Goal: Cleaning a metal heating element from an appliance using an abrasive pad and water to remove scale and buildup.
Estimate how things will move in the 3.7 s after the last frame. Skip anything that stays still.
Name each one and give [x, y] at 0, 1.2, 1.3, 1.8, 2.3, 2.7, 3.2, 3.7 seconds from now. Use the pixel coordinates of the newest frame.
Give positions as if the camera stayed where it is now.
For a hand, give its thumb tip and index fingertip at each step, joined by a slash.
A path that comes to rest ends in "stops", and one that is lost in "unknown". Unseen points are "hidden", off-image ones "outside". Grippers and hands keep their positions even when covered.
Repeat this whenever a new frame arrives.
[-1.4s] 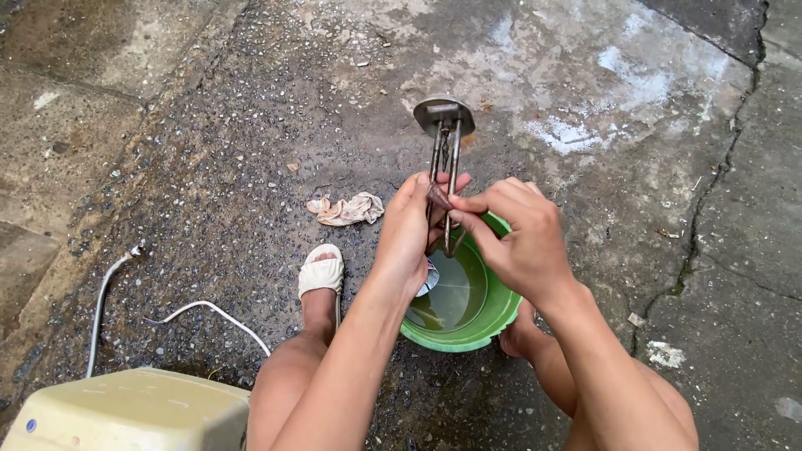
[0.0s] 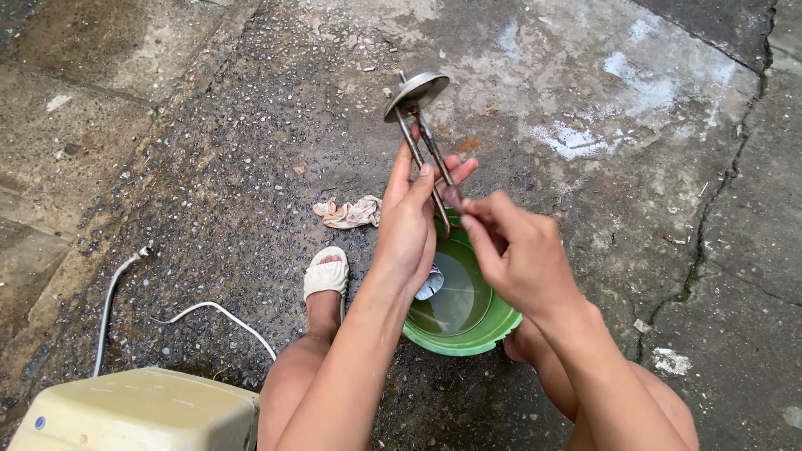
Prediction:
metal heating element with round flange: [425, 148] [417, 154] [406, 148] [398, 150] [370, 146] [383, 155] [391, 165] [379, 155]
folded maroon abrasive pad: [455, 200] [473, 217] [466, 212] [464, 217] [485, 224] [463, 199] [448, 204] [448, 205]
left hand: [428, 166]/[415, 128] [425, 173]/[401, 139] [413, 164]/[389, 133] [406, 165]/[386, 133] [369, 157]/[363, 125] [416, 160]/[366, 130] [424, 174]/[368, 146] [407, 160]/[347, 134]
right hand: [464, 222]/[466, 214] [455, 213]/[455, 214] [463, 221]/[464, 223] [462, 230]/[461, 228] [487, 236]/[486, 226] [471, 213]/[461, 197] [458, 219]/[451, 218] [458, 222]/[456, 222]

